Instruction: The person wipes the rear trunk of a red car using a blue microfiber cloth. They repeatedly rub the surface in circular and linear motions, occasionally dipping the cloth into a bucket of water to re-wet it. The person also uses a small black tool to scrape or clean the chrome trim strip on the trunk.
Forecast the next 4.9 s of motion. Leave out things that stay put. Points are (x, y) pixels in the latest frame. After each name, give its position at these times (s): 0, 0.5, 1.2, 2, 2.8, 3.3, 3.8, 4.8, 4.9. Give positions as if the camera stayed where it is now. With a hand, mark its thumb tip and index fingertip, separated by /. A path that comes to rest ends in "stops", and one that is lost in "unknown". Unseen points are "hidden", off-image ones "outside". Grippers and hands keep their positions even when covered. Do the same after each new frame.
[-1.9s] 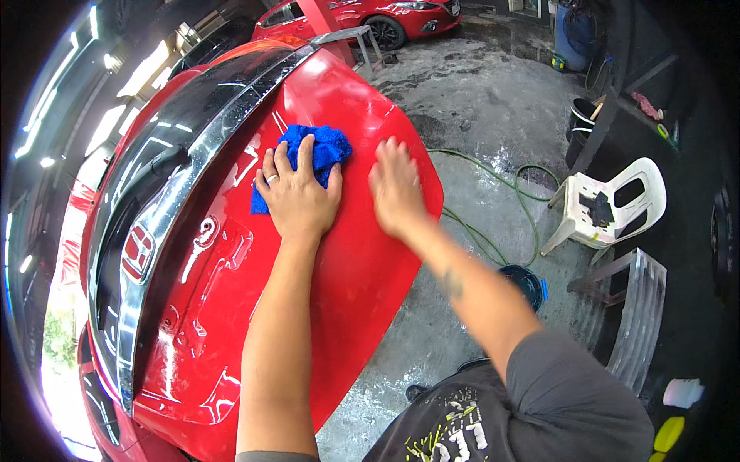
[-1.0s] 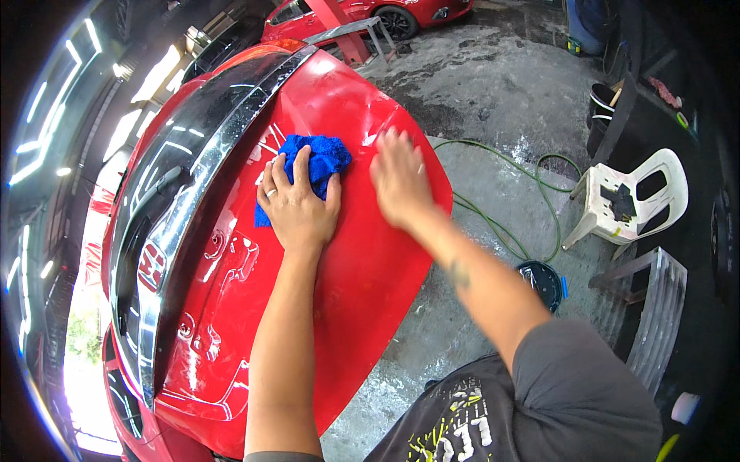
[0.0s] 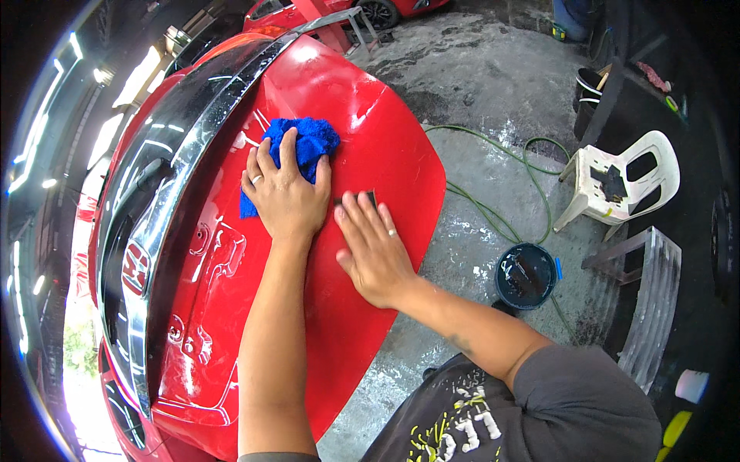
small black sanding pad: (361, 202) (353, 193) hidden hidden (427, 170) (421, 158) (415, 147) (452, 187) (445, 207)
red Honda tailgate: (245, 246) (242, 247) (247, 238) (249, 235) (251, 225) (253, 223) (252, 241) (249, 240) (245, 245)
left hand: (320, 158)/(288, 128) (318, 161)/(288, 132) (327, 157)/(296, 124) (323, 157)/(292, 126) (319, 169)/(289, 136) (312, 170)/(283, 137) (314, 163)/(293, 131) (331, 150)/(303, 120) (324, 154)/(296, 125)
right hand: (336, 256)/(340, 210) (337, 247)/(337, 201) (378, 135)/(390, 111) (377, 107)/(386, 90) (416, 203)/(411, 167) (404, 154)/(395, 122) (402, 172)/(408, 145) (433, 212)/(444, 185) (424, 229)/(434, 202)

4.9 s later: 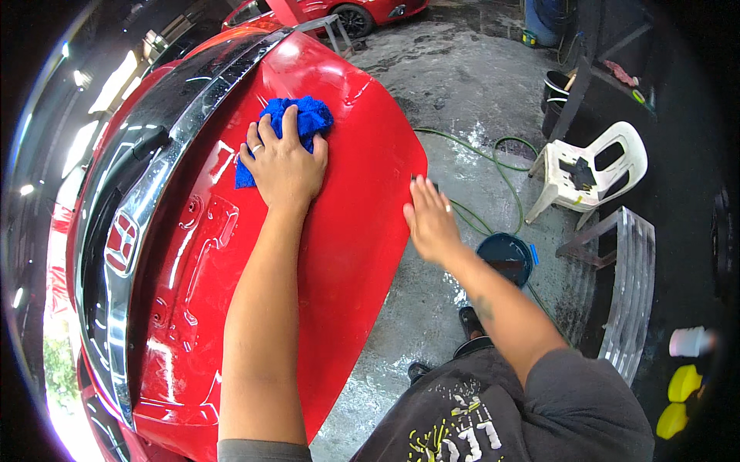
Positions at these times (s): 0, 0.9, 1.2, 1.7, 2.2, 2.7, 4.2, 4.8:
blue microfiber cloth: (289, 129) (291, 129) (287, 134) (284, 138) (265, 165) (264, 164) (270, 158) (264, 164)
small black sanding pad: (425, 187) hidden hidden (344, 210) hidden hidden hidden hidden
red Honda tailgate: (234, 224) (247, 198) (244, 210) (230, 234) (216, 237) (212, 231) (223, 234) (220, 241)
left hand: (314, 135)/(289, 106) (305, 143)/(284, 110) (307, 148)/(280, 128) (302, 162)/(309, 126) (288, 177)/(275, 152) (290, 182)/(277, 152) (297, 172)/(284, 144) (291, 176)/(278, 150)
right hand: (407, 208)/(414, 184) (398, 138)/(389, 111) (358, 93)/(350, 77) (330, 268)/(326, 223) (331, 227)/(332, 182) (341, 177)/(341, 139) (396, 157)/(410, 139) (382, 263)/(394, 229)

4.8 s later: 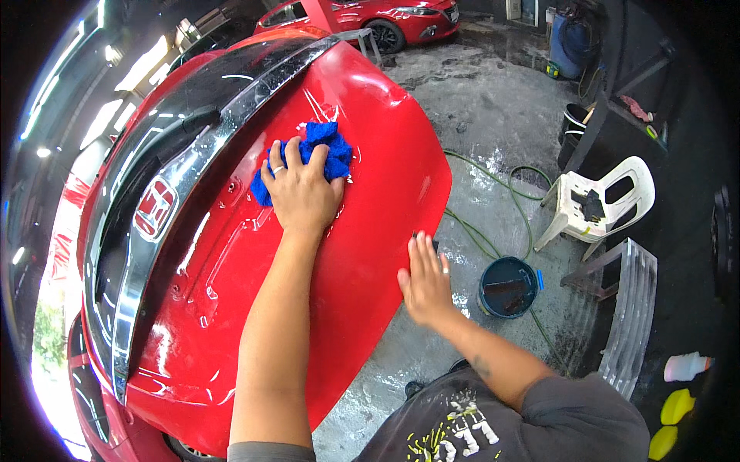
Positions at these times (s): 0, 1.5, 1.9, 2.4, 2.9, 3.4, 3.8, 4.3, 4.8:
blue microfiber cloth: (308, 158) (306, 166) (311, 162) (311, 159) (351, 118) (326, 50) (370, 88) (361, 173) (311, 92)
small black sanding pad: hidden hidden (568, 284) (573, 273) hidden hidden hidden (444, 136) (408, 116)
red Honda tailgate: (254, 223) (268, 170) (284, 174) (273, 174) (276, 139) (290, 99) (298, 98) (286, 129) (285, 128)
left hand: (331, 173)/(323, 147) (315, 190)/(311, 161) (317, 187)/(314, 156) (326, 176)/(316, 152) (374, 133)/(365, 114) (340, 62)/(340, 44) (389, 105)/(389, 86) (380, 199)/(377, 167) (329, 94)/(317, 89)
right hand: (403, 267)/(417, 237) (483, 180)/(472, 167) (565, 283)/(565, 280) (573, 274)/(580, 266) (542, 229)/(542, 224) (535, 220)/(525, 208) (522, 213)/(514, 207) (448, 130)/(435, 128) (420, 145)/(405, 121)

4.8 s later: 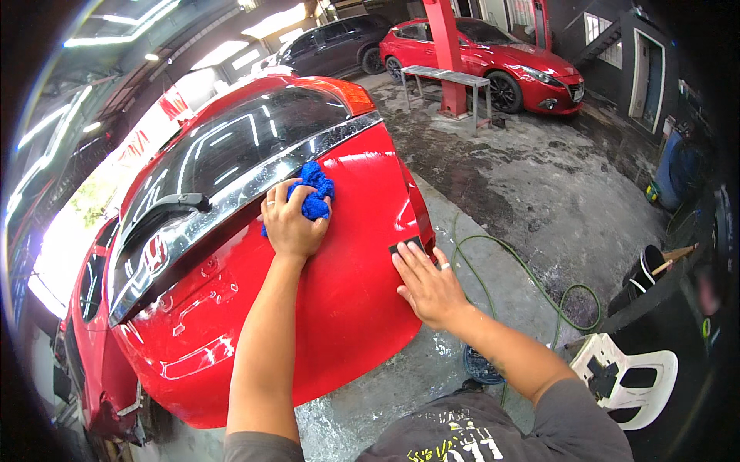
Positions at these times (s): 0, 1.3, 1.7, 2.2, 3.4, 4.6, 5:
small black sanding pad: (406, 249) (385, 176) (456, 157) (451, 176) (366, 163) (386, 150) (377, 158)
red Honda tailgate: (264, 231) (254, 224) (259, 222) (254, 228) stops
right hand: (400, 287)/(399, 254) (373, 197)/(378, 171) (465, 149)/(456, 145) (448, 177)/(452, 167) (373, 174)/(372, 141) (386, 166)/(384, 135) unknown

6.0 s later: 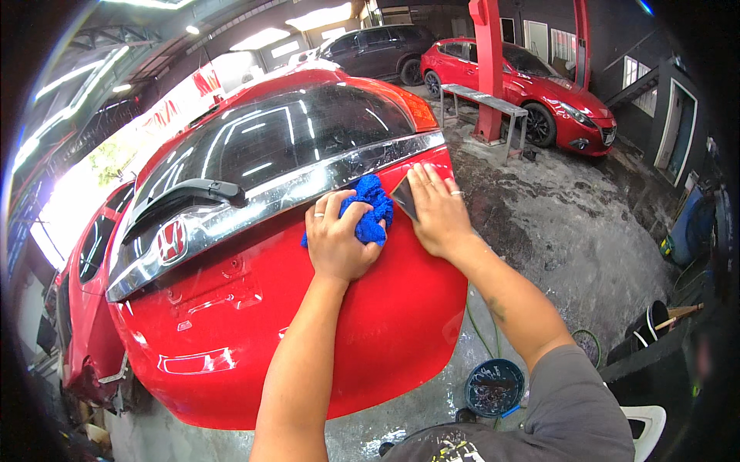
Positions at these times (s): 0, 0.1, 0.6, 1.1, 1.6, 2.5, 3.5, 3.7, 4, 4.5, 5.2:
blue microfiber cloth: (360, 211) (367, 208) (357, 212) (369, 208) (366, 209) (359, 209) (362, 209) (386, 196) (418, 182) (333, 229) (319, 233)
small black sanding pad: (408, 196) (443, 167) (408, 187) (453, 172) (454, 195) (455, 260) (520, 295) (542, 366) (525, 346) (444, 230) (440, 276)
red Honda tailgate: (287, 233) (293, 229) (284, 233) (294, 228) (295, 229) (294, 240) (305, 237) (319, 228) (311, 233) (309, 241) (292, 244)
left hand: (377, 223)/(369, 209) (380, 222)/(372, 208) (378, 223)/(370, 210) (381, 222)/(373, 209) (384, 220)/(375, 207) (378, 217)/(368, 204) (382, 222)/(374, 208) (404, 213)/(405, 196) (440, 207)/(445, 189) (352, 241)/(340, 234) (341, 237)/(326, 234)
right hand: (425, 198)/(421, 164) (439, 179)/(442, 149) (425, 193)/(428, 158) (446, 183)/(451, 155) (450, 205)/(454, 175) (451, 268)/(457, 232) (529, 290)/(534, 282) (543, 360)/(548, 357) (526, 347)/(531, 344) (436, 262)/(438, 230) (426, 300)/(431, 262)

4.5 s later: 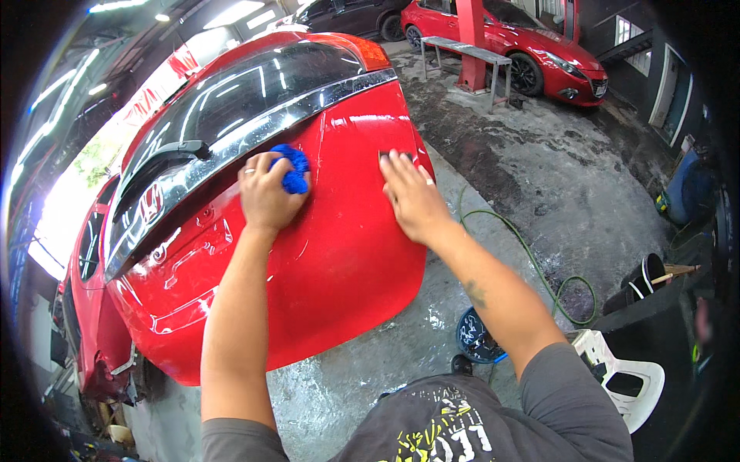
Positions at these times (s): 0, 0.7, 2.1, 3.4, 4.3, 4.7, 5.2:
small black sanding pad: (394, 161) (394, 206) (388, 212) (384, 151) (365, 146) (355, 141) (345, 191)
red Honda tailgate: (264, 185) (250, 191) (250, 191) (258, 187) (252, 193) (246, 197) (237, 207)
right hand: (389, 193)/(389, 162) (383, 231)/(384, 193) (378, 244)/(377, 204) (381, 190)/(387, 155) (352, 195)/(360, 158) (342, 181)/(355, 147) (334, 229)/(346, 192)

